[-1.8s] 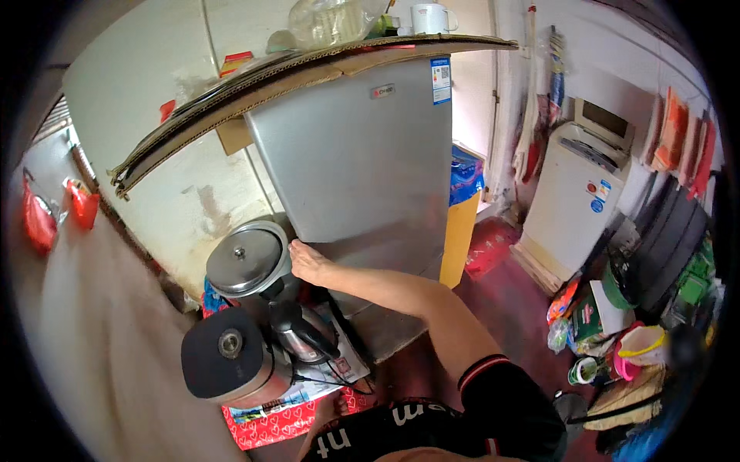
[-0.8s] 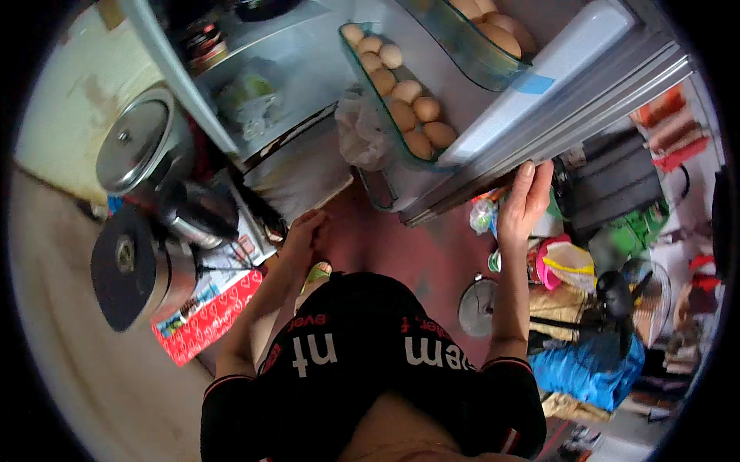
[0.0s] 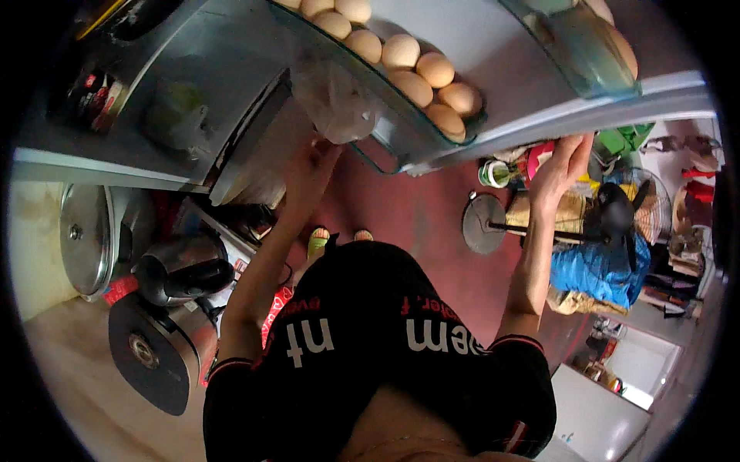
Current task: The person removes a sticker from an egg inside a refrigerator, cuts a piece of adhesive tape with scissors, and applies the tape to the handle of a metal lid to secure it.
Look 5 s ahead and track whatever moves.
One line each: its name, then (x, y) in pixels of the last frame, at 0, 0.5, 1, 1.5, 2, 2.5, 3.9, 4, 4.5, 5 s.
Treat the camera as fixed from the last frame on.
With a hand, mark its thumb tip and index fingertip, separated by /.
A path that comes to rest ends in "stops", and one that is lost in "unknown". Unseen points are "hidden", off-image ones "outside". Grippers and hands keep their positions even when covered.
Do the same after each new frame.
silver refrigerator door: (486, 58) (481, 83) (448, 104) (457, 110) outside (451, 24) (489, 76) (493, 77) (486, 71) (469, 48)
translucent white plastic bag: (333, 104) (328, 96) (306, 72) (289, 76) (343, 89) (373, 89) stops
small round brown egg: (435, 69) (435, 69) (435, 69) (435, 69) (435, 69) (435, 69) (445, 55) (441, 51) (449, 55) (446, 62)
left hand: (340, 150)/(321, 135) (338, 103)/(332, 94) (285, 62)/(290, 62) (262, 62)/(269, 59) (347, 108)/(337, 89) (315, 126)/(313, 116) (447, 56)/(441, 42) (439, 37)/(430, 25) (448, 51)/(443, 32) (418, 45)/(397, 28)
right hand: (579, 130)/(569, 113) (578, 117)/(565, 107) (575, 105)/(561, 93) (560, 108)/(555, 96) (558, 109)/(555, 94) (569, 125)/(562, 105) (568, 126)/(561, 105) (570, 126)/(564, 103) (568, 124)/(561, 102) (566, 128)/(555, 110)

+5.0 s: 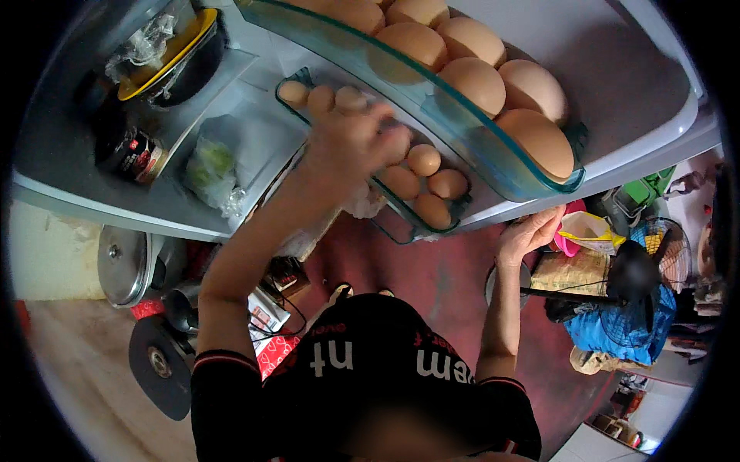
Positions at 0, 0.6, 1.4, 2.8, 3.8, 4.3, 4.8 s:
silver refrigerator door: (457, 133) (450, 137) (454, 127) (439, 137) (437, 135) (433, 123) (422, 121)
pale cream egg: (395, 146) (395, 146) (395, 146) (395, 146) (375, 116) stops
small beige egg: (321, 99) (318, 94) (312, 82) (317, 96) stops
left hand: (397, 144)/(379, 127) (326, 96)/(318, 94) (313, 89)/(306, 80) (356, 163)/(351, 140) (384, 134)/(372, 107) (391, 143)/(366, 110) (386, 185)/(367, 163)
right hand: (553, 208)/(545, 188) (550, 210)/(539, 191) (554, 210)/(552, 187) (549, 208)/(544, 187) (540, 207)/(546, 186) (541, 212)/(540, 188) (534, 214)/(539, 191)

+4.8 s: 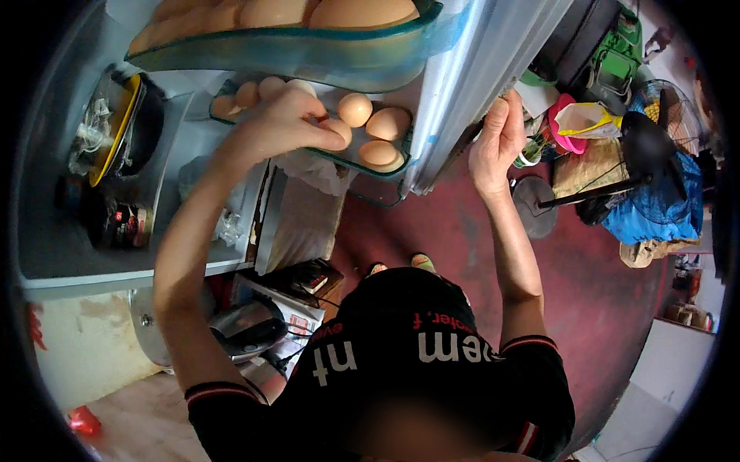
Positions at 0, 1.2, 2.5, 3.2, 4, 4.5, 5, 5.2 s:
silver refrigerator door: (353, 69) (364, 41) (328, 53) stops
large pinkish-brown egg: (275, 13) (275, 13) hidden hidden (319, 22) (350, 39) (337, 15) (323, 4)
large tan egg: (282, 6) (282, 6) (282, 6) (282, 6) (282, 6) (282, 6) (282, 6) outside
left hand: (340, 141)/(318, 130) (349, 150)/(330, 128) (335, 150)/(337, 119) (330, 113)/(324, 85) (264, 140)/(261, 106) (245, 107)/(221, 52) (235, 99)/(225, 18) (278, 35)/outside
right hand: (498, 102)/(495, 78) (504, 108)/(493, 105) (433, 34)/(398, 7) (379, 31)/(349, 17) outside outside outside outside

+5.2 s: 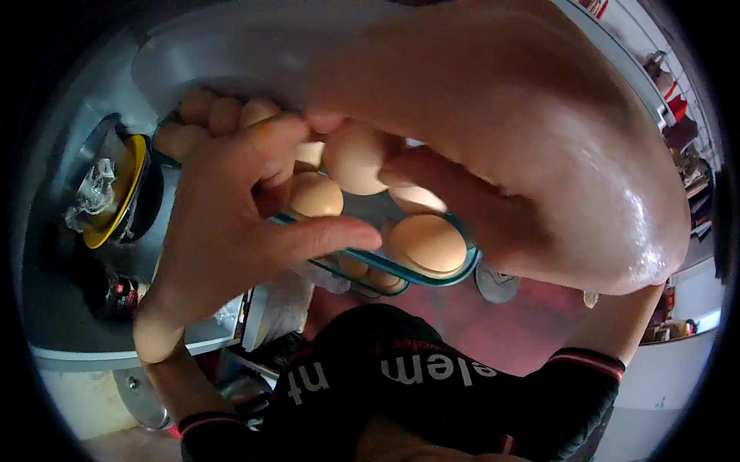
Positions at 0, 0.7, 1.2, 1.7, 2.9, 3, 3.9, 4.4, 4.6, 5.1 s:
silver refrigerator door: (370, 208) (370, 208) (370, 208) (370, 208) (370, 208) (370, 208) (372, 217) (260, 311) (180, 355) (178, 357)
large pinkish-brown egg: (361, 158) (305, 132) (307, 124) hidden hidden hidden (291, 175) hidden hidden hidden
large tan egg: (319, 151) (251, 73) (262, 74) (330, 161) (367, 195) (367, 195) (355, 223) hidden hidden hidden
left hand: (355, 233)/(323, 161) (283, 102)/(277, 86) (295, 108)/(284, 87) (320, 214)/(316, 147) (355, 201)/(358, 175) (353, 207)/(361, 171) (247, 298)/(269, 297) (306, 432)/(315, 421) (267, 452)/(283, 441) outside
right hand: (433, 204)/(415, 188) (374, 199)/(344, 185) (382, 196)/(348, 176) (533, 222)/(541, 189) (582, 223)/(585, 210) (585, 218)/(591, 202) (486, 275)/(485, 270) (410, 360)/(405, 361) (331, 384)/(328, 382) (230, 387)/(229, 386)

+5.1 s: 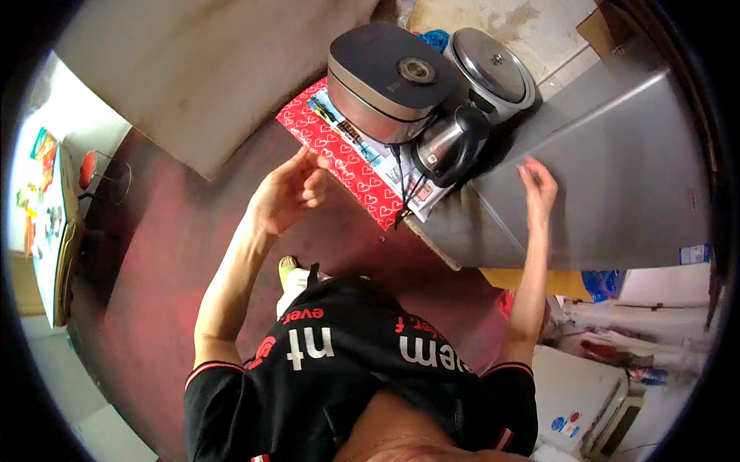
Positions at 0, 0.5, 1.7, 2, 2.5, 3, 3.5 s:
silver refrigerator door: (613, 185) (244, 80) stops
small white tape strip: hidden (188, 177) (70, 230) (61, 239) (63, 212) (93, 148) (104, 138)
left hand: (304, 147)/(326, 166) (182, 183)/(192, 181) (70, 237)/(72, 236) (61, 244)/(62, 245) (61, 216)/(63, 218) (90, 151)/(92, 151) (100, 138)/(101, 140)
right hand: (522, 168)/(520, 167) (184, 168)/(186, 154) (74, 221)/(67, 224) (60, 230)/(60, 228) (64, 208)/(65, 209) (95, 145)/(96, 148) (107, 135)/(107, 138)

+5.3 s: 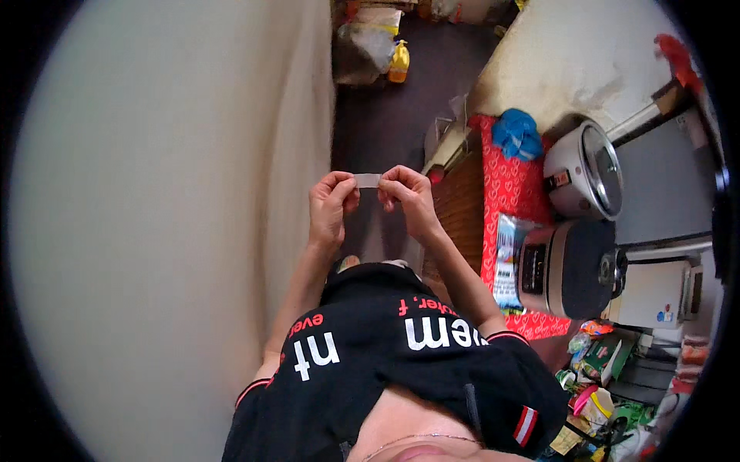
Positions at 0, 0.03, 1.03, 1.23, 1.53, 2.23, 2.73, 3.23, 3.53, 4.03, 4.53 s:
small white tape strip: (367, 180) (369, 167) (424, 11) (430, 1) outside outside outside outside outside outside (500, 11)
pink-handled scissors: hidden hidden hidden hidden hidden hidden hidden outside outside outside (490, 5)
left hand: (352, 180)/(354, 182) (354, 168)/(356, 170) (423, 9)/(421, 11) outside/(427, 1) outside outside outside outside outside outside (500, 10)/(498, 12)
right hand: (383, 182)/(381, 187) (385, 169)/(383, 175) (428, 13)/(428, 15) (434, 3)/(434, 5) outside outside outside outside outside outside (489, 4)/(489, 6)

